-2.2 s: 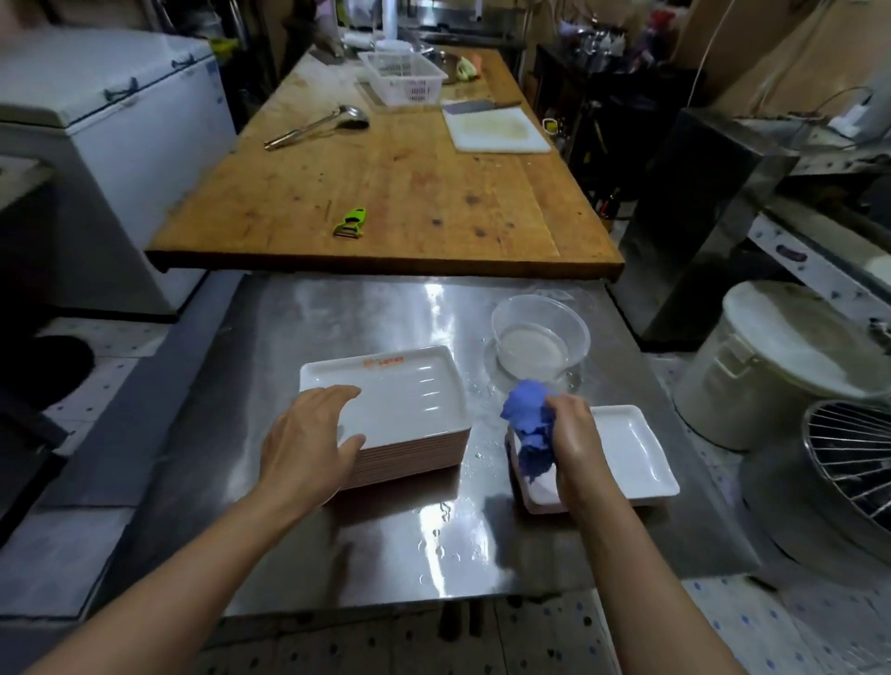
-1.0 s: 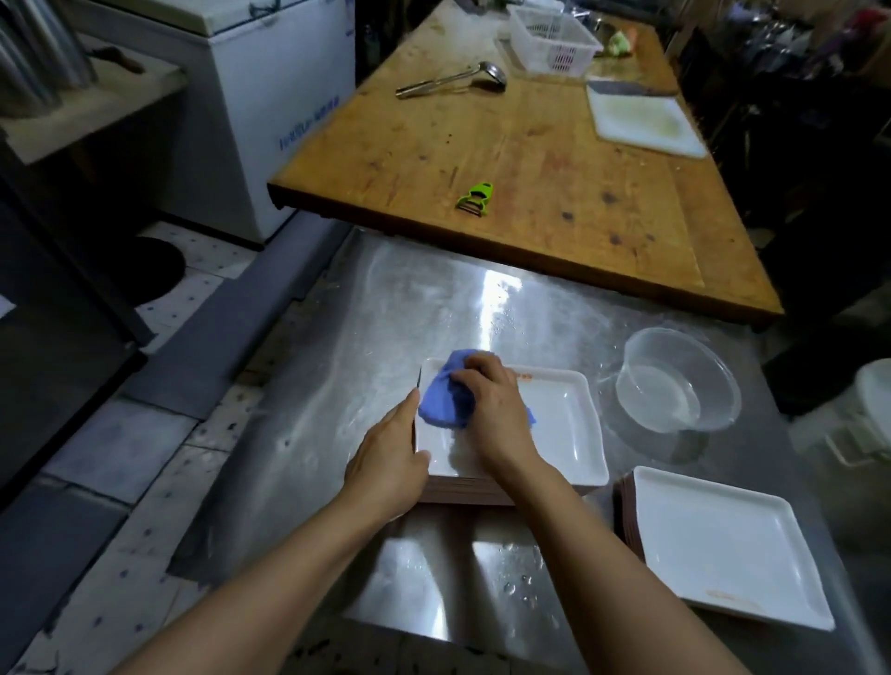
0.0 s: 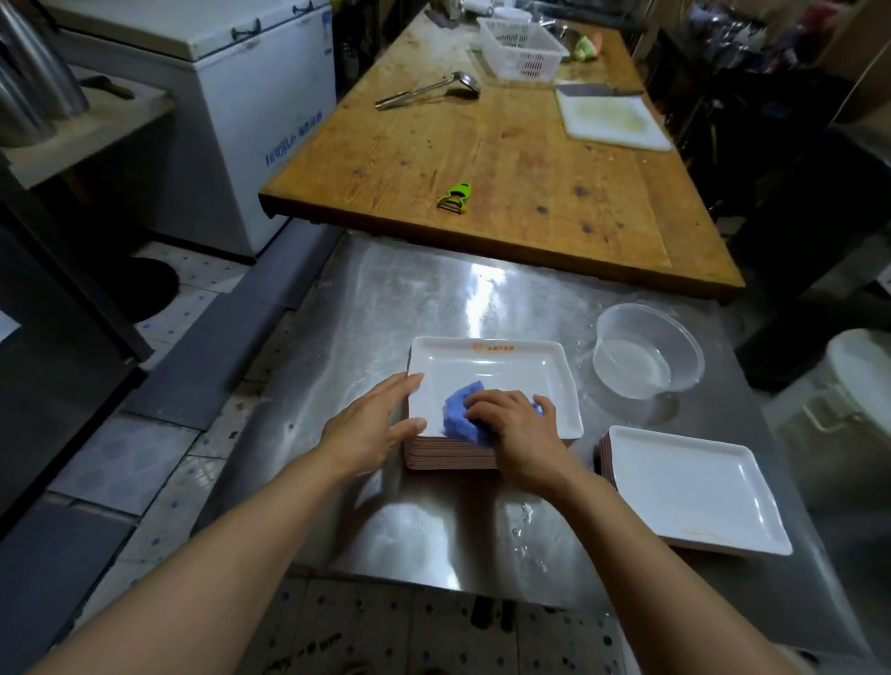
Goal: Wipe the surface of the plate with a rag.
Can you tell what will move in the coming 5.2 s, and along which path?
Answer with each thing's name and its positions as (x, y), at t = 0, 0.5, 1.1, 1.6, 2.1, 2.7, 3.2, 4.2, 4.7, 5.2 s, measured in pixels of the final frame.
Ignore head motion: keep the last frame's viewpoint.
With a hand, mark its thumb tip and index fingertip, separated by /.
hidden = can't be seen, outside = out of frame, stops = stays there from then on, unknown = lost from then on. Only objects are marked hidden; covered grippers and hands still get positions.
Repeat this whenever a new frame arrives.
blue rag: (466, 415) (522, 369) (489, 406) (578, 438) (626, 438) (669, 401) (629, 239) (645, 253) (664, 359) (733, 315)
white rectangular plate with red underside: (493, 388) (493, 388) (493, 388) (493, 388) (490, 388) (556, 351) (554, 340) (575, 332) (584, 292) (598, 313)
left hand: (423, 416)/(417, 367) (425, 420)/(417, 363) (426, 419)/(415, 364) (430, 413)/(425, 380) (501, 419)/(504, 419) (538, 351)/(530, 353) (512, 300)/(527, 308) (519, 283)/(537, 286) (538, 263)/(554, 256) (511, 228)/(553, 253)
right hand: (495, 437)/(461, 416) (539, 373)/(529, 352) (515, 431)/(487, 418) (605, 438)/(583, 421) (661, 454)/(639, 427) (694, 418)/(681, 378) (672, 230)/(651, 203) (668, 217)/(683, 179) (686, 322)/(720, 294) (719, 280)/(723, 239)

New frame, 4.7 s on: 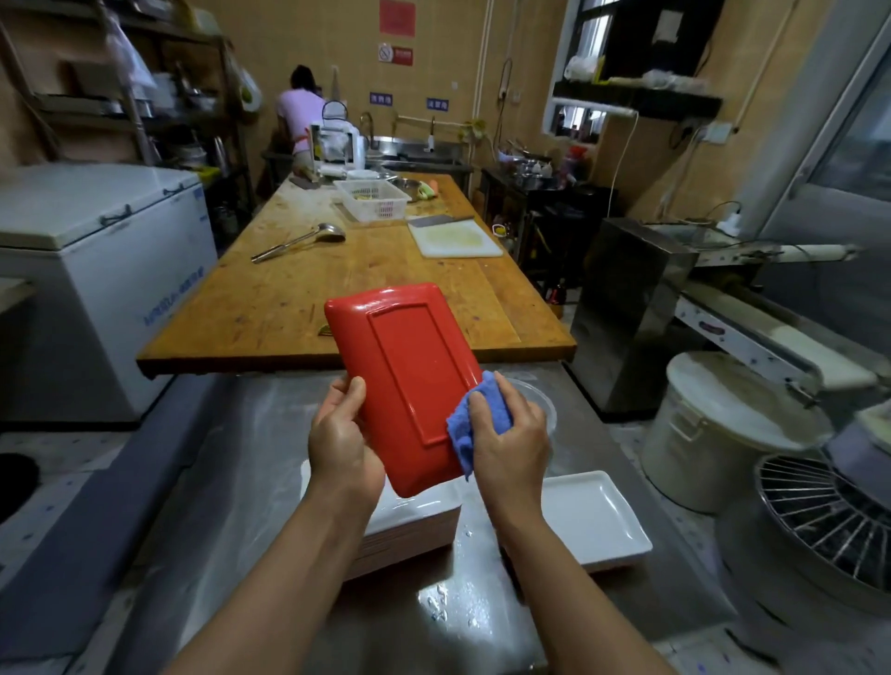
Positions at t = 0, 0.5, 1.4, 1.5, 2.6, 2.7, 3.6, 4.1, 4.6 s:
blue rag: (475, 420) (504, 379) (424, 422) (403, 422) (552, 441) (564, 461) (637, 573) (595, 581) (600, 593)
white rectangular plate with red underside: (411, 387) (425, 399) (440, 389) (442, 391) (460, 420) (468, 412) (586, 500) (577, 515) (573, 517)
left hand: (366, 376)/(371, 370) (339, 356)/(367, 369) (355, 372)/(396, 374) (359, 373)/(403, 372) (408, 419)/(423, 409) (429, 419)/(433, 403) (505, 509)/(526, 472) (424, 501)/(438, 460) (413, 512)/(419, 474)
right hand: (476, 391)/(497, 367) (484, 360)/(485, 332) (410, 415)/(414, 369) (388, 410)/(390, 364) (549, 420)/(542, 422) (563, 443)/(554, 442) (624, 533)/(648, 549) (589, 572)/(614, 559) (592, 567)/(594, 573)

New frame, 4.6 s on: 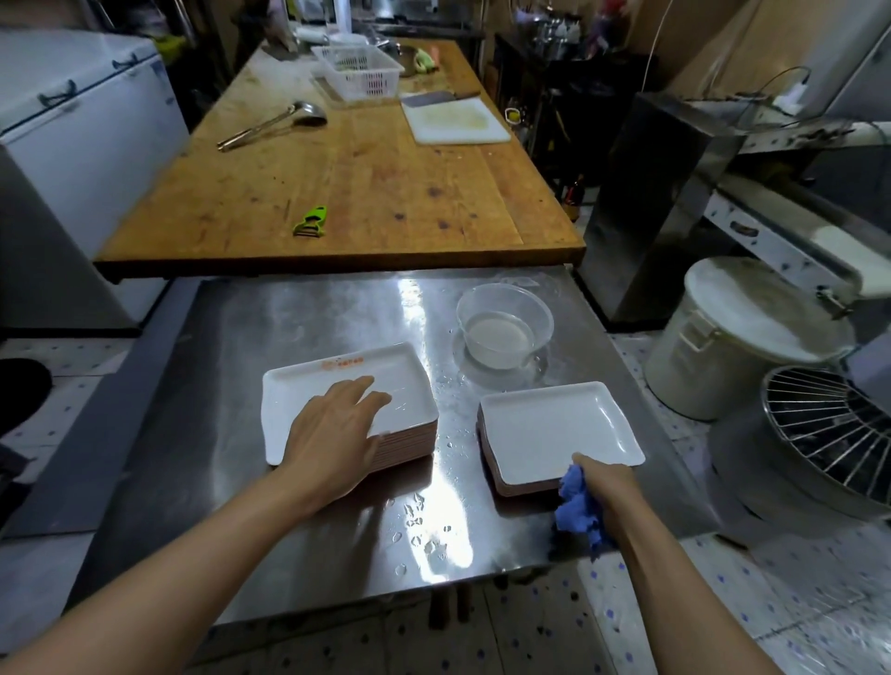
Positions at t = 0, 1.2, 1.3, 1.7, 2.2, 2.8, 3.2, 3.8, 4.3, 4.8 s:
blue rag: (579, 508) (379, 372) (372, 372) (288, 400) (296, 441) (404, 412) (394, 389) (379, 418) (445, 407) (464, 376)
white rectangular plate with red underside: (347, 402) (347, 402) (347, 402) (347, 402) (347, 402) (347, 402) (347, 402) (347, 402) (347, 397) (352, 370)
right hand: (574, 482)/(574, 490) (389, 380)/(380, 356) (382, 381)/(372, 355) (299, 412)/(279, 389) (320, 454)/(287, 454) (415, 420)/(399, 418) (401, 409)/(390, 381) (396, 430)/(373, 424) (478, 417)/(442, 407) (487, 383)/(464, 370)

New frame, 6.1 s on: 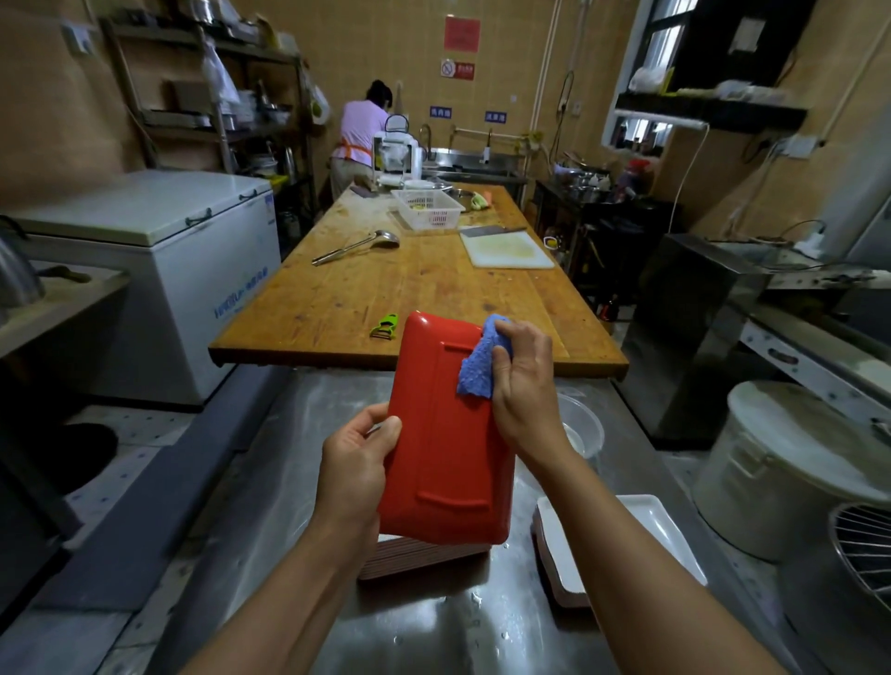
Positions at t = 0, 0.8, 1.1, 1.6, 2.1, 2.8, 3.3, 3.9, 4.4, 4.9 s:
blue rag: (483, 359) (526, 413) (541, 405) (529, 408) (483, 425) (446, 399) (524, 436) (579, 490) (641, 522) (678, 625)
white rectangular plate with red underside: (448, 429) (452, 399) (465, 404) (450, 396) (464, 393) (468, 434) (456, 427) (461, 413) (557, 460) (620, 511)
left hand: (398, 418)/(411, 408) (405, 368)/(418, 368) (394, 331)/(421, 356) (380, 357)/(404, 363) (402, 367)/(432, 371) (404, 405)/(429, 399) (393, 404)/(411, 397) (407, 398)/(419, 388) (570, 511)/(595, 488) (595, 539)/(600, 534)
right hand: (497, 346)/(493, 326) (523, 404)/(526, 369) (530, 392)/(526, 358) (535, 415)/(522, 375) (480, 442)/(480, 397) (453, 393)/(445, 355) (532, 437)/(522, 401) (593, 481)/(577, 469) (642, 436)/(612, 480) (660, 568)/(654, 571)

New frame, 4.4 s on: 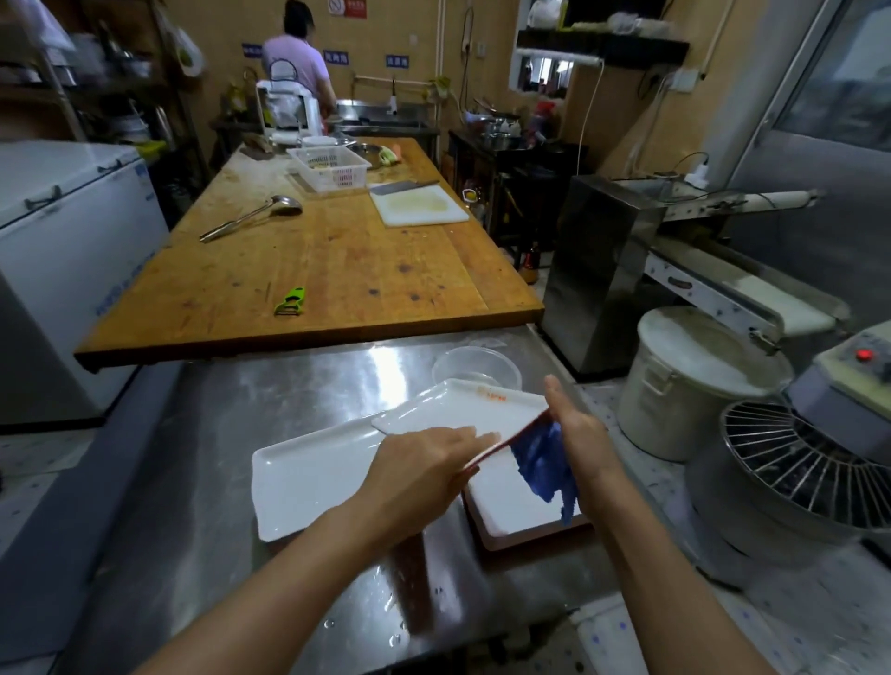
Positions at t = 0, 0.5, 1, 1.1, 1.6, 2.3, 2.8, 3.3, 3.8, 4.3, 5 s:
blue rag: (544, 463) (588, 548) (519, 553) (509, 553) (474, 554) (489, 554) (406, 453) (364, 452) (373, 448) (369, 436) (287, 449)
white rectangular plate with red underside: (462, 418) (531, 453) (546, 473) stops
left hand: (474, 467)/(497, 440) (508, 486)/(513, 480) (444, 471)/(457, 435) (436, 474)/(447, 438) (415, 478)/(421, 449) (386, 484)/(394, 458) (294, 486)/(288, 445) (253, 498)/(248, 464) (257, 499)/(249, 483) (262, 504)/(263, 488) (268, 500)/(262, 477)
right hand: (538, 380)/(517, 427) (570, 500)/(565, 503) (529, 522)/(518, 534) (523, 522)/(511, 536) (487, 526)/(474, 539) (499, 508)/(479, 541) (421, 457)/(403, 425) (386, 441)/(385, 415) (380, 450)/(369, 439) (374, 416)/(370, 432) (280, 442)/(294, 452)

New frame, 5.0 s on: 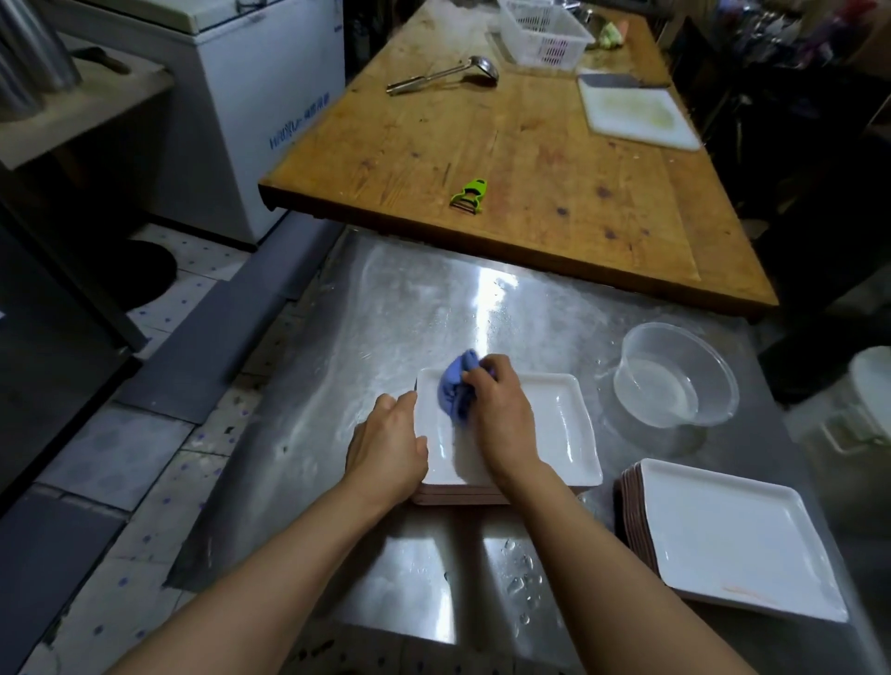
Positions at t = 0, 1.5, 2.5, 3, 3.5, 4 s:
blue rag: (459, 384) (436, 462) (520, 408) (517, 449) (612, 455) (655, 491)
left hand: (422, 429)/(420, 398) (407, 421)/(429, 399) (416, 434)/(425, 402) (415, 434)/(420, 403) (456, 433)/(456, 395) (521, 469)/(508, 475)
right hand: (455, 373)/(466, 390) (444, 470)/(424, 453) (523, 419)/(515, 396) (539, 481)/(502, 440) (620, 476)/(602, 440) (673, 503)/(646, 464)

